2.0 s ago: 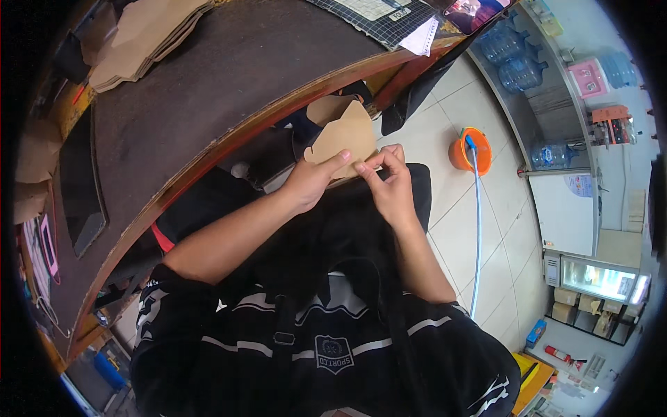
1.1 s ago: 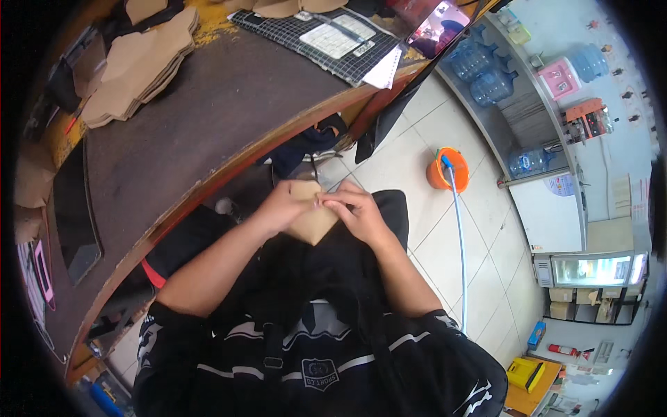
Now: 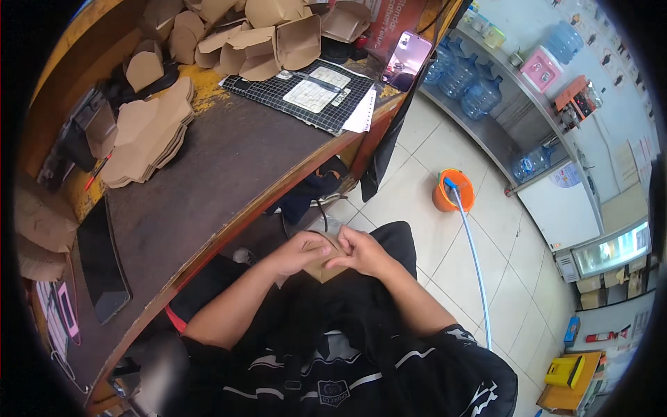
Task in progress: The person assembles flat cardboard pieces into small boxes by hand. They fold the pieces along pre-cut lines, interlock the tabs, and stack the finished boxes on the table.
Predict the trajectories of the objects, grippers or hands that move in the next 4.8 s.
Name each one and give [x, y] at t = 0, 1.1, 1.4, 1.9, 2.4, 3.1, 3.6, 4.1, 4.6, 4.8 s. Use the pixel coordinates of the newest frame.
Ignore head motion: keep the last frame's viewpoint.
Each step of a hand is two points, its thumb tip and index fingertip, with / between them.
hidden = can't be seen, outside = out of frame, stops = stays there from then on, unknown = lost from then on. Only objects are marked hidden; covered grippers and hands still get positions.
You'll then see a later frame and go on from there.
brown cardboard box: [325, 259] [316, 234] [288, 218] outside outside [330, 85] [369, 212] [329, 265] [328, 257] [366, 230]
brown cardboard box: [299, 42] [299, 42] [299, 42] [299, 42] [299, 42] [304, 45] [321, 300] [309, 322] stops
left hand: [330, 252]/[334, 255] [314, 255]/[298, 223] [291, 248]/[282, 210] [282, 237]/[273, 228] [279, 35]/[271, 26] [300, 19]/[307, 13] [315, 264]/[344, 251] [218, 278]/[233, 245] [251, 331]/[290, 279] [277, 383]/[298, 287]
right hand: [330, 268]/[345, 244] [330, 257]/[342, 208] [324, 244]/[335, 205] [344, 117]/[355, 92] [365, 224]/[370, 220] [354, 238]/[357, 233] [413, 247]/[394, 183] [365, 260]/[328, 239] [335, 296]/[339, 233] [377, 266]/[369, 228]

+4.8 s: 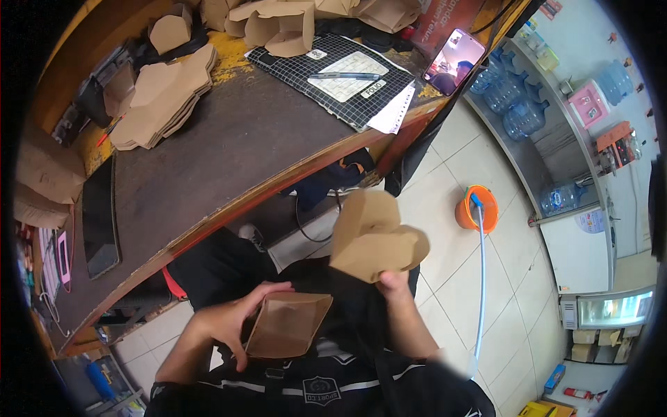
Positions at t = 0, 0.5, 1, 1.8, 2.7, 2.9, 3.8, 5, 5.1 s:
brown cardboard box: [375, 238] [414, 234] [381, 214] [357, 268] [339, 248] [334, 232] hidden hidden hidden
brown cardboard box: [287, 324] [311, 268] [317, 237] [318, 265] [317, 249] [315, 232] [308, 255] [318, 257] [310, 253]
brown cardboard box: [281, 28] [281, 28] [281, 28] [281, 28] [281, 28] [285, 26] [357, 261] [348, 260] [341, 256]
left hand: [243, 376]/[288, 284] [291, 307]/[301, 246] [314, 267]/[299, 207] [315, 289]/[321, 235] [323, 282]/[311, 217] [323, 262]/[304, 200] [315, 286]/[319, 220] [319, 277]/[326, 223] [315, 273]/[319, 219]
right hand: [378, 278]/[379, 233] [432, 279]/[417, 224] [373, 247]/[421, 205] [333, 300]/[317, 269] [339, 184]/[326, 164] [296, 43]/[308, 27] [383, 247]/[374, 235] [328, 272]/[319, 255] [354, 260]/[349, 248]

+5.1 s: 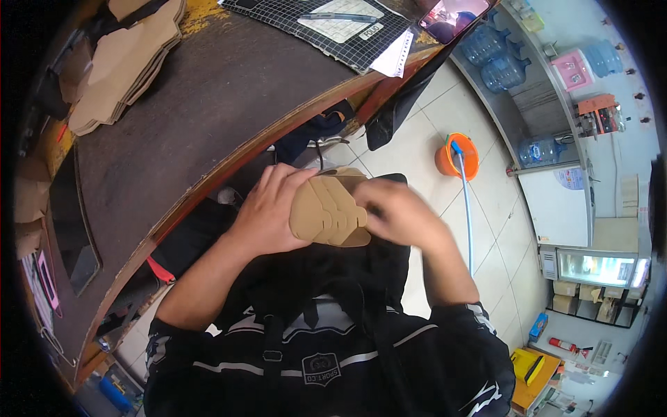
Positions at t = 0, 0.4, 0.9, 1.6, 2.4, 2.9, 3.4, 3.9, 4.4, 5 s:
brown cardboard box: [313, 211] [324, 230] [308, 221] [311, 236] [302, 225] [300, 223] [295, 219] [321, 207] [316, 193] [311, 196]
brown cardboard box: [349, 211] [357, 232] [354, 221] [352, 237] [358, 236] [355, 239] [348, 232] [356, 214] [352, 197] hidden
brown cardboard box: outside outside outside outside outside outside outside outside outside [391, 207]
left hand: [317, 232]/[320, 172] [311, 241]/[330, 197] [311, 245]/[313, 181] [310, 261]/[325, 196] [306, 262]/[322, 185] [305, 263]/[316, 186] [306, 262]/[307, 178] [314, 237]/[320, 169] [317, 230]/[315, 159] [313, 226]/[316, 160]
right hand: [360, 214]/[355, 202] [352, 203]/[357, 182] [360, 208]/[352, 177] [347, 213]/[347, 194] [350, 205]/[360, 193] [352, 203]/[366, 192] [345, 200]/[349, 181] outside outside [425, 175]/[427, 170]

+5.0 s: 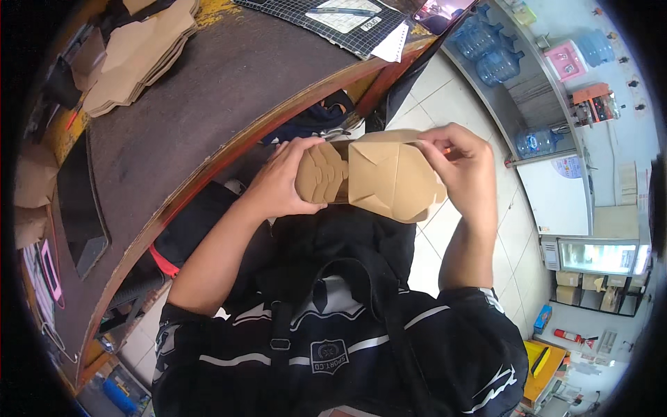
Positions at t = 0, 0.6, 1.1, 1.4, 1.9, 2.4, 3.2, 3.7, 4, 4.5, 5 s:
brown cardboard box: [318, 174] [317, 179] [317, 182] [320, 189] [322, 182] [330, 179] [322, 167] [323, 190] [326, 197] [323, 189] [320, 184]
brown cardboard box: [394, 177] [373, 181] [370, 186] [365, 185] [365, 176] hidden hidden hidden hidden hidden hidden
brown cardboard box: hidden hidden hidden hidden hidden hidden [408, 130] [375, 193] [372, 197] [379, 191] [375, 173]
left hand: [321, 203]/[322, 140] [321, 209]/[327, 144] [323, 210]/[330, 149] [317, 212]/[331, 154] [328, 212]/[323, 147] [326, 210]/[319, 156] [329, 202]/[319, 136] [320, 211]/[330, 155] [320, 217]/[337, 163] [321, 212]/[334, 151] [334, 221]/[333, 137]
right hand: [424, 146]/[425, 141] [383, 166]/[384, 151] [359, 239]/[350, 207] [349, 248]/[335, 217] [380, 232]/[347, 184] outside [414, 171]/[408, 162] [394, 234]/[375, 223] [349, 226]/[330, 204] [357, 218]/[336, 178] [367, 205]/[354, 186]

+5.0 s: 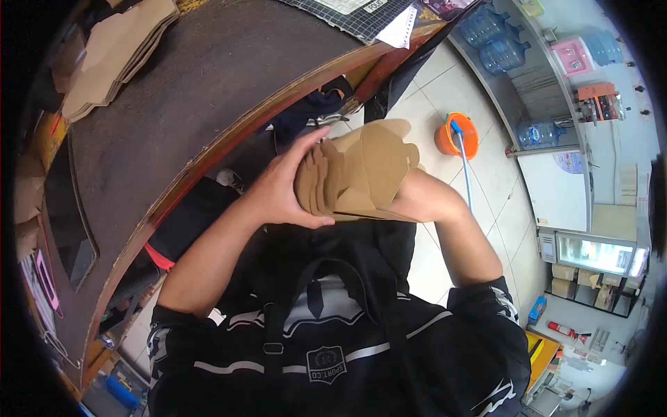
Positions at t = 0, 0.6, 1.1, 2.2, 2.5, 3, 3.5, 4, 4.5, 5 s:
brown cardboard box: [315, 182] [342, 213] [347, 196] [359, 202] [353, 195] [348, 196] [322, 185] [340, 229] [342, 229] [347, 233]
brown cardboard box: [375, 170] [380, 203] [387, 195] hidden hidden hidden hidden hidden hidden hidden
brown cardboard box: hidden hidden hidden outside [227, 9] [399, 70] [406, 189] [386, 239] [380, 236] hidden
left hand: [330, 222]/[329, 130] [341, 245]/[353, 172] [347, 233]/[349, 164] [348, 232]/[368, 169] [344, 224]/[359, 160] [344, 225]/[354, 157] [326, 222]/[336, 148] [331, 253]/[358, 197] [330, 256]/[357, 200] [337, 255]/[361, 203]
right hand: [366, 205]/[351, 184] [355, 241]/[332, 224] [432, 73]/[419, 61] outside [251, 34]/outside [399, 105]/[401, 89] [402, 231]/[399, 225] [397, 267]/[377, 257] [336, 245]/[326, 233] [339, 241]/[333, 224]

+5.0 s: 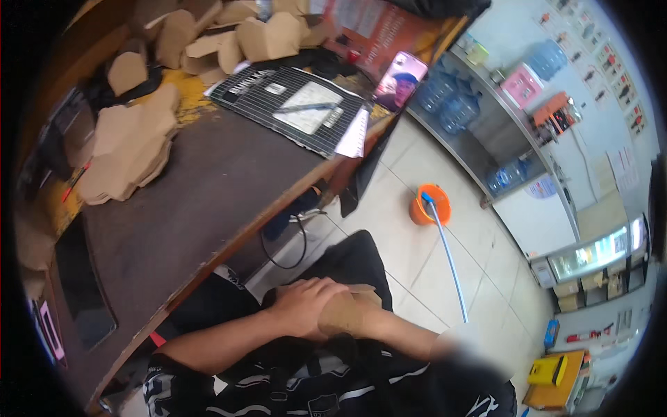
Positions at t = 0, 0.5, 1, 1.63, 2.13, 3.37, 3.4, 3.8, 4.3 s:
brown cardboard box: [337, 314] [323, 263] [315, 254] [319, 272] [327, 281] [334, 301] [334, 301] [326, 288] [329, 296]
brown cardboard box: [269, 36] [269, 36] [275, 36] [378, 245] [372, 273] [371, 298] [372, 295] [392, 269] [369, 293]
left hand: [330, 332]/[344, 287] [329, 288]/[309, 240] [328, 274]/[303, 230] [328, 303]/[318, 247] [331, 313]/[327, 255] [336, 327]/[341, 275] [337, 327]/[341, 274] [331, 320]/[331, 261] [332, 325]/[337, 269]
right hand: [331, 321]/[324, 308] [296, 84]/[294, 53] [281, 47]/[276, 35] [386, 280]/[379, 271] [389, 304]/[367, 296] [336, 321]/[326, 313] [338, 318]/[328, 310] [377, 289]/[366, 278] [353, 311]/[342, 298]

